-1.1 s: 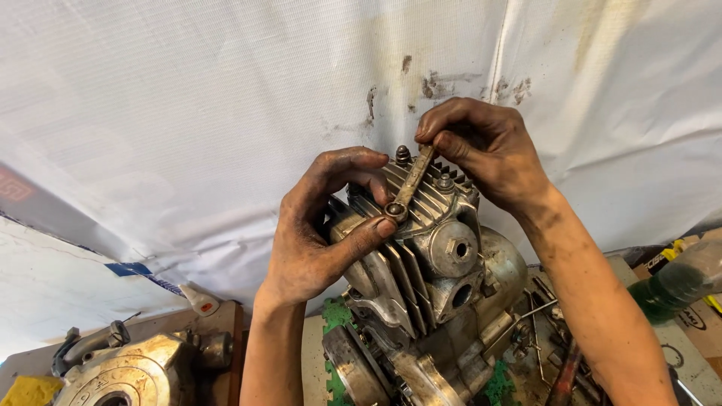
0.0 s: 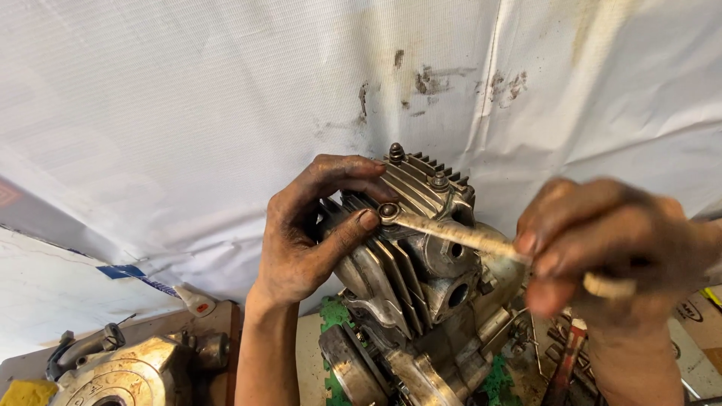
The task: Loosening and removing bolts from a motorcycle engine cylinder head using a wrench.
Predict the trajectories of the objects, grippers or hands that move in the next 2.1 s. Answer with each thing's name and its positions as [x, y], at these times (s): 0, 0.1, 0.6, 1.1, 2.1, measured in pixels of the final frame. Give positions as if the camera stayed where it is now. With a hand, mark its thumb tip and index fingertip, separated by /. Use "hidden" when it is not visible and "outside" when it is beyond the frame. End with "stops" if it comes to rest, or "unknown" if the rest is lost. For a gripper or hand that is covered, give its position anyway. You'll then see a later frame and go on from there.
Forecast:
metal combination wrench: [485, 241] [485, 204] [429, 151] [478, 255] [490, 188]
left hand: [375, 217]/[376, 170] [378, 220]/[375, 171] [384, 226]/[375, 176] [377, 217]/[382, 200] [376, 219]/[378, 203]
right hand: [534, 284]/[543, 257] [535, 214]/[541, 198] [464, 120]/[467, 111] [514, 294]/[566, 279] [539, 170]/[585, 148]

